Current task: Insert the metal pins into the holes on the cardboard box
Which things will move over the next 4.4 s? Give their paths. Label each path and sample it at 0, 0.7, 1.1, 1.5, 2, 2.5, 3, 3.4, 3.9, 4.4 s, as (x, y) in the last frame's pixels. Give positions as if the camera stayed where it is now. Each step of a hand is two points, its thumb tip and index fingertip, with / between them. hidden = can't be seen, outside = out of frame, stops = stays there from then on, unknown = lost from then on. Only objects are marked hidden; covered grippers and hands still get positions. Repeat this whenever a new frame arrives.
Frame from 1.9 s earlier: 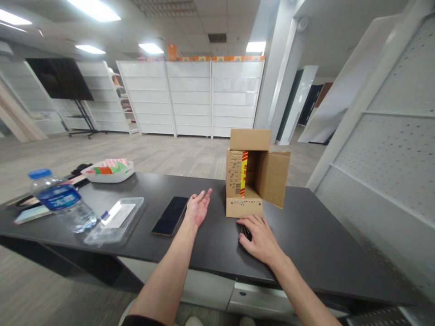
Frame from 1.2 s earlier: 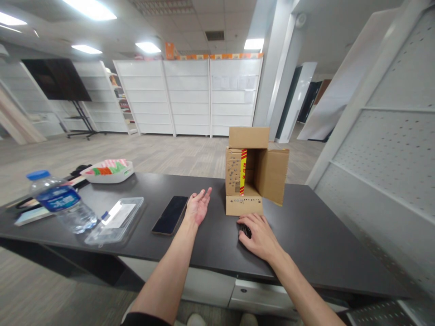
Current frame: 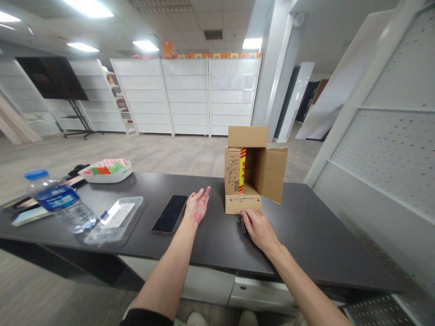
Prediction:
thin metal pin: (243, 218) (242, 205) (243, 207) (244, 205) (242, 202) (243, 199) stops
right hand: (244, 215)/(240, 216) (242, 205)/(239, 208) (248, 201)/(244, 202) (249, 200)/(245, 202) (247, 202)/(243, 201) (248, 202)/(243, 199) stops

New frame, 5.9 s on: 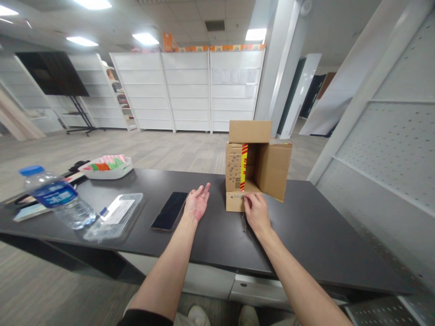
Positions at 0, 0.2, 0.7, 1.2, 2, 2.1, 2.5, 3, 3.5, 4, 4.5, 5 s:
thin metal pin: hidden hidden hidden hidden hidden hidden hidden hidden (244, 217) (246, 213) (249, 194) (249, 194)
right hand: (246, 199)/(242, 198) (246, 199)/(242, 199) (247, 201)/(242, 198) (247, 210)/(243, 203) (247, 231)/(240, 220) (247, 232)/(240, 220) (245, 230)/(240, 221) (245, 225)/(241, 221) (248, 220)/(242, 219) (249, 215)/(244, 216) (254, 197)/(248, 197) (255, 196)/(249, 194)

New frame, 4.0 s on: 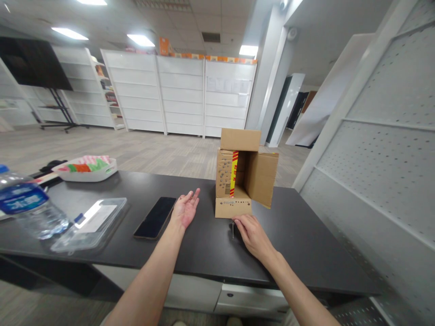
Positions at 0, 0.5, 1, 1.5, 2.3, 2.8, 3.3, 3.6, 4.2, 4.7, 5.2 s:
thin metal pin: (235, 220) (238, 201) (238, 201) (236, 202) (235, 203) (235, 202) (234, 201) (234, 202) (234, 203) (234, 204) hidden
right hand: (238, 222)/(233, 222) (243, 204)/(238, 203) (244, 203)/(239, 200) (242, 203)/(237, 202) (240, 205)/(235, 202) (239, 205)/(234, 201) (238, 206)/(234, 201) (238, 207)/(234, 201) (239, 208)/(234, 203) (239, 209)/(234, 205) (237, 212)/(231, 210)

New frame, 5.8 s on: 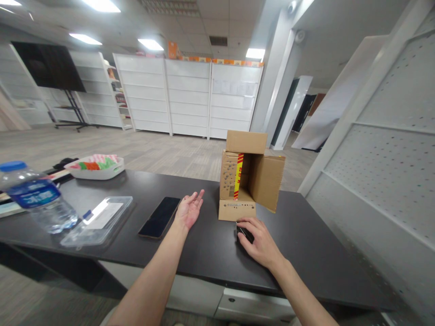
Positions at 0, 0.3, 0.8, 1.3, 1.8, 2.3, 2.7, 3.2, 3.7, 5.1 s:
thin metal pin: (236, 233) (236, 233) (236, 233) (236, 233) (236, 233) (237, 228) (240, 225) (244, 226) (246, 220) (246, 203)
right hand: (242, 234)/(236, 227) (238, 240)/(234, 230) (238, 242)/(233, 231) (238, 240)/(234, 231) (238, 238)/(234, 230) (240, 231)/(235, 229) (243, 227)/(239, 228) (250, 225)/(247, 225) (245, 227)/(246, 218) (247, 206)/(246, 203)

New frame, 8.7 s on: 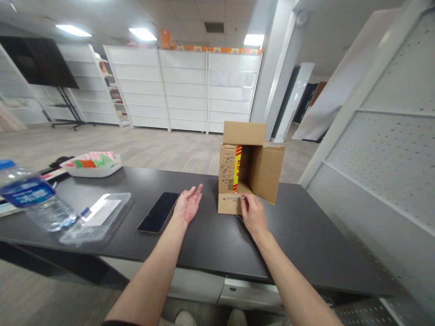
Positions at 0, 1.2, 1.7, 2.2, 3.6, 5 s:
right hand: (243, 200)/(240, 198) (244, 199)/(241, 200) (242, 201)/(239, 199) (243, 201)/(240, 200) (246, 209)/(241, 208) (249, 218)/(249, 221)

